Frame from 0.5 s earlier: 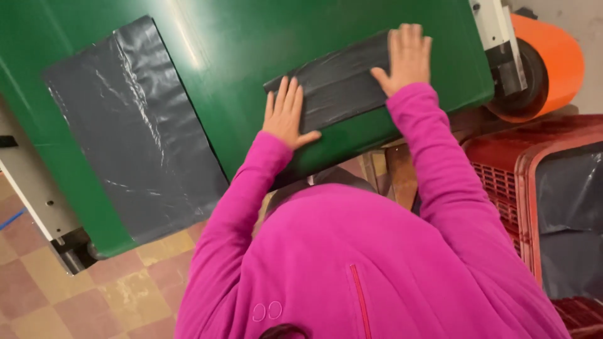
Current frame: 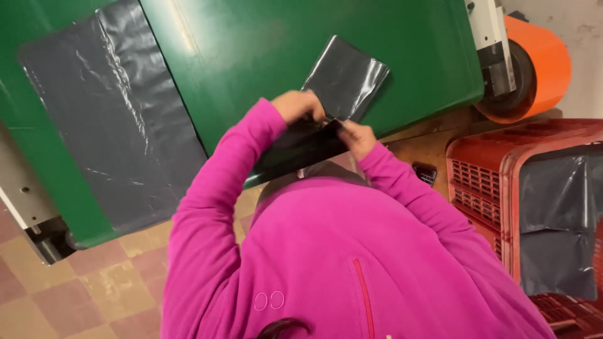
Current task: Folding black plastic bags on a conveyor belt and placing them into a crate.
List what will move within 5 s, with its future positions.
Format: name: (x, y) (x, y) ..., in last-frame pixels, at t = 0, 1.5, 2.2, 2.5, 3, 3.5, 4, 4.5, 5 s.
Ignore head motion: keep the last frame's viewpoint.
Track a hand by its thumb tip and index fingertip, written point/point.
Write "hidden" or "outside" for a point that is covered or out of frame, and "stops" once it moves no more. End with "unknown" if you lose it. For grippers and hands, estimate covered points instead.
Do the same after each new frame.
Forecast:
black plastic bag: (113, 118) (135, 184) (147, 91) (139, 90) (141, 93) (137, 129) (162, 129) (202, 111) (255, 109)
left hand: (313, 108)/(317, 118) (154, 242)/(149, 242) (86, 98)/(88, 98) (100, 107)/(82, 96) (124, 87)/(140, 85) (114, 153)/(86, 134) (181, 173)/(179, 168) (180, 105)/(170, 109) (228, 110)/(217, 102)
right hand: (340, 135)/(333, 125) (256, 199)/(257, 186) (199, 48)/(200, 52) (169, 32)/(163, 7) (158, 40)/(150, 29) (209, 134)/(199, 131) (193, 176)/(173, 174) (236, 118)/(229, 117) (279, 114)/(297, 103)

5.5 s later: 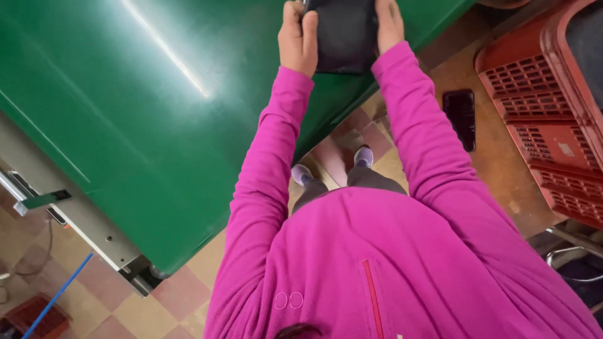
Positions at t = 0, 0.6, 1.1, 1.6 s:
black plastic bag: (344, 43) (335, 26) (420, 72) hidden
black plastic bag: (343, 34) (337, 36) (423, 66) hidden
left hand: (312, 14)/(307, 16) (318, 29)/(294, 33) (411, 89)/(399, 76) (386, 160)/(378, 156)
right hand: outside (354, 30)/(370, 20) (426, 87)/(440, 39) unknown

